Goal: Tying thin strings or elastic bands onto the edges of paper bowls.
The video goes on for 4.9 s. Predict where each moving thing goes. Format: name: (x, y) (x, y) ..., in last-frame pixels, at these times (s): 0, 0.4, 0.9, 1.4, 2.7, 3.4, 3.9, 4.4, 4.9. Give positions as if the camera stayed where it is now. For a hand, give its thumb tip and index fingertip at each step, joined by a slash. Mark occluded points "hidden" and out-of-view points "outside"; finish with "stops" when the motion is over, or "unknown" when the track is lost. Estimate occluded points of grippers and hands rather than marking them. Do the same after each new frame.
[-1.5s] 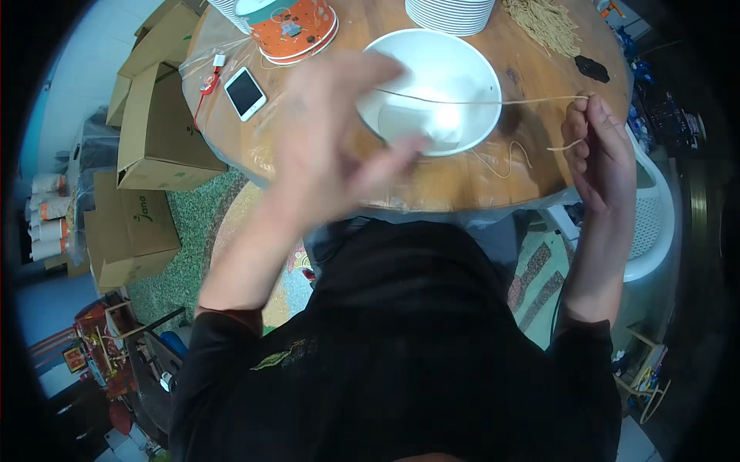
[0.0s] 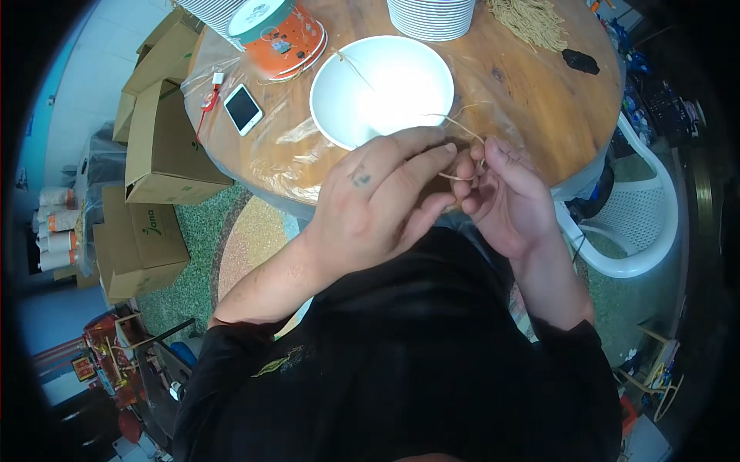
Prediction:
thin tan string: (439, 115) (429, 113) (408, 133) (404, 112) (424, 129) (441, 100) (432, 112) (437, 119) (445, 122)
left hand: (446, 187)/(451, 160) (425, 193)/(433, 174) (426, 194)/(438, 164) (398, 108)/(396, 102) (412, 129)/(423, 117) (407, 98)/(406, 97) (426, 109)/(421, 105) (431, 119)/(441, 95) (424, 134)/(442, 121)
right hand: (495, 141)/(475, 150) (485, 152)/(488, 119) (428, 196)/(426, 175) (503, 116)/(497, 109) (421, 141)/(430, 136) (459, 111)/(475, 111) (437, 120)/(451, 114) (436, 121)/(456, 116) (447, 129)/(464, 128)

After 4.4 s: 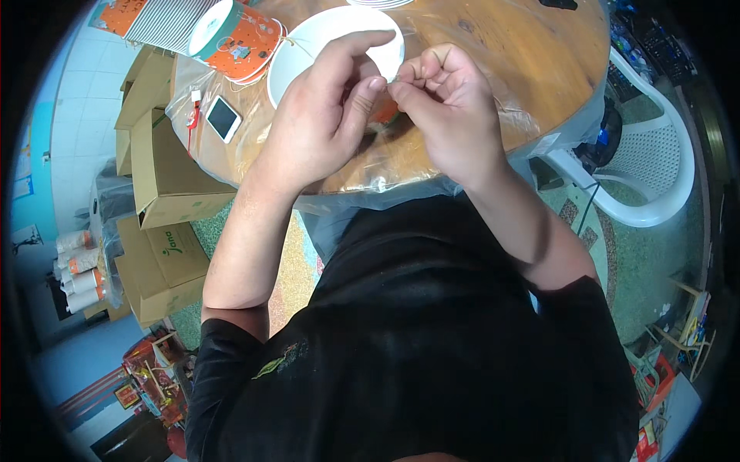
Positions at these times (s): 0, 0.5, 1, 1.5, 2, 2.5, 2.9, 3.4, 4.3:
orange Halloween paper bowl: (338, 65) (338, 62) (331, 61) (336, 59) (338, 55) (334, 54) (335, 55) (351, 54) (324, 75)
thin tan string: (391, 81) (402, 82) (391, 81) (393, 85) (396, 82) (391, 83) (372, 79) (373, 90) (389, 77)
left hand: (383, 82)/(387, 55) (384, 99)/(397, 82) (378, 86)/(384, 76) (377, 93)/(379, 85) (388, 88)/(383, 86) (378, 81)/(368, 74) (364, 62)/(347, 60) (366, 58)/(350, 63) (393, 57)/(396, 42)
right hand: (392, 83)/(411, 73) (406, 89)/(426, 84) (393, 93)/(411, 80) (400, 89)/(411, 86) (404, 90)/(395, 81) (399, 87)/(393, 83) (395, 97)/(396, 93) (386, 115)/(392, 111) (386, 84)/(383, 86)

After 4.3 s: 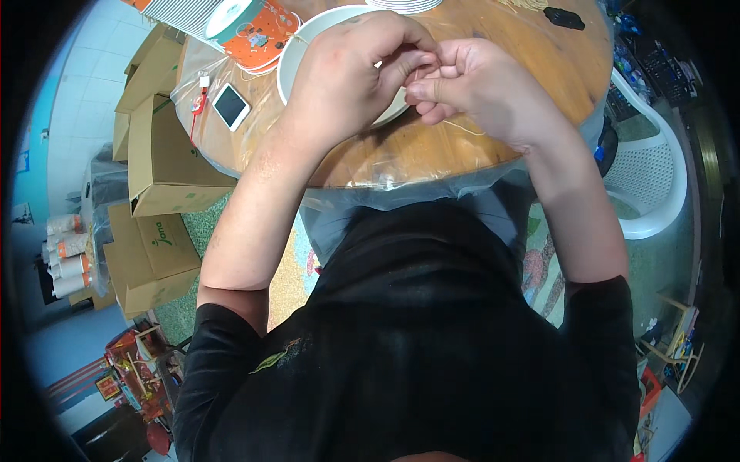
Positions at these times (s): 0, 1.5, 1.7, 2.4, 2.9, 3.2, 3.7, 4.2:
orange Halloween paper bowl: (350, 67) (361, 67) (359, 66) (358, 66) (355, 71) (351, 77) (350, 85) (357, 90)
thin tan string: (414, 76) (430, 98) (433, 93) (438, 88) (435, 88) (429, 86) (405, 101) (403, 96)
left hand: (420, 57)/(425, 43) (428, 107)/(438, 86) (427, 103)/(435, 81) (432, 101)/(439, 76) (425, 79)/(435, 70) (426, 78)/(430, 72) (399, 83)/(393, 78) (402, 145)/(406, 87)
right hand: (410, 82)/(406, 85) (447, 108)/(442, 98) (449, 97)/(442, 91) (453, 90)/(453, 80) (447, 94)/(453, 91) (434, 93)/(442, 88) (417, 124)/(432, 124) (438, 105)/(449, 102)

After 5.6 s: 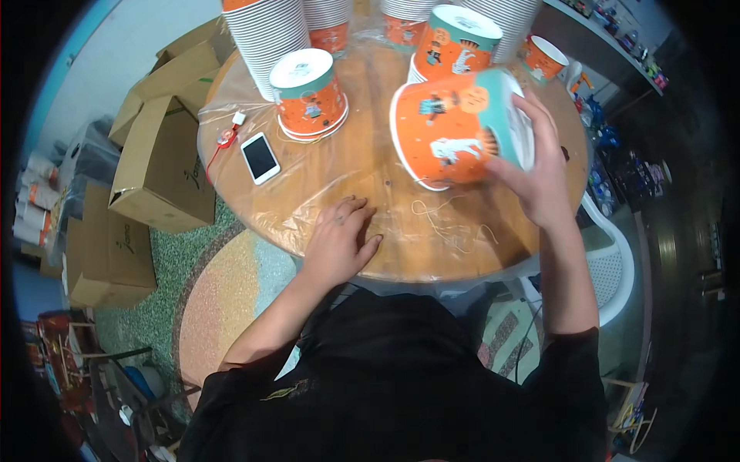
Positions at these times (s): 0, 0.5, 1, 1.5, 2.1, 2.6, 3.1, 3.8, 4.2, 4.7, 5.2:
orange Halloween paper bowl: (460, 129) (311, 41) (300, 88) (305, 94) stops
orange Halloween paper bowl: (458, 44) (458, 44) (458, 44) (462, 50) (459, 17) (396, 190) (366, 168) stops
thin tan string: (432, 215) (432, 215) (432, 215) (432, 215) (432, 215) (434, 214) (435, 213) (418, 257) (405, 265) (373, 275) (384, 274)
left hand: (377, 237)/(370, 208) (378, 236)/(372, 215) (380, 239)/(375, 218) (379, 241)/(374, 223) (377, 239)/(370, 219) (388, 257)/(361, 203) (356, 221)/(366, 203) (401, 281)/(394, 263) (403, 281)/(402, 278) (373, 272)/(376, 266) (387, 276)/(384, 263)
right hand: (483, 161)/(517, 98) (286, 38)/outside (278, 98)/(313, 36) (453, 32)/(505, 25) outside (479, 189)/(426, 170) (452, 235)/(461, 225) (423, 260)/(423, 258) (414, 252)/(423, 241) (429, 239)/(440, 228) (382, 286)/(380, 263)

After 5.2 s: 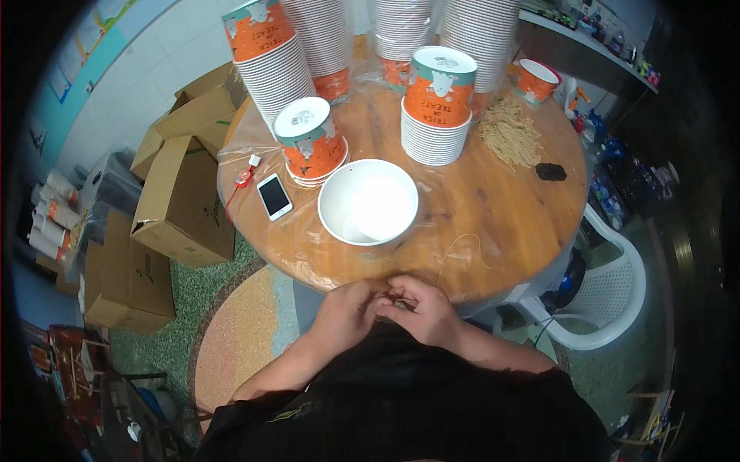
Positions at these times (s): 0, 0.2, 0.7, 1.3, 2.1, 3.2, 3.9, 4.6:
thin tan string: (386, 299) (385, 300) (384, 293) (389, 284) (387, 242) (382, 237) (382, 231) (379, 241)
left hand: (388, 300)/(385, 288) (381, 298)/(375, 291) (385, 294)/(382, 285) (386, 286)/(386, 281) (383, 229)/(385, 227) (382, 230)/(381, 225) (385, 233)/(377, 235) (382, 238)/(385, 226)
right hand: (383, 309)/(382, 288) (381, 308)/(384, 299) (389, 298)/(393, 295) (395, 287)/(396, 287) (394, 247)/(394, 246) (390, 237)/(389, 239) (381, 239)/(382, 239) (380, 242)/(379, 243)

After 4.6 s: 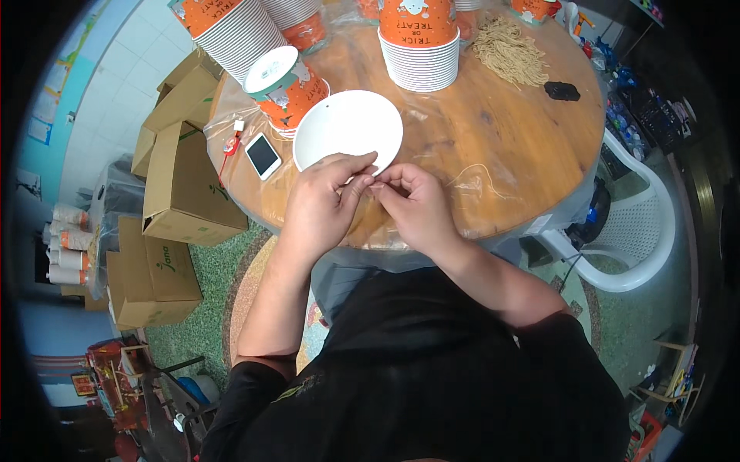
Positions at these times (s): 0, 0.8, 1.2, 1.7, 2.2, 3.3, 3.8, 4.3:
orange Halloween paper bowl: (347, 137) (349, 137) (352, 138) (360, 141) (363, 138) (367, 134) stops
thin tan string: (375, 180) (382, 175) (398, 170) (380, 159) (386, 152) (383, 157) stops
left hand: (372, 175)/(374, 162) (371, 177)/(375, 171) (376, 173)/(379, 162) (380, 176)/(381, 163) (380, 172)/(377, 168) (382, 158)/(383, 160) stops
right hand: (374, 181)/(374, 183) (387, 187)/(386, 186) (427, 165)/(430, 160) (390, 150)/(387, 141) (396, 135)/(397, 130) (392, 176)/(394, 162) stops

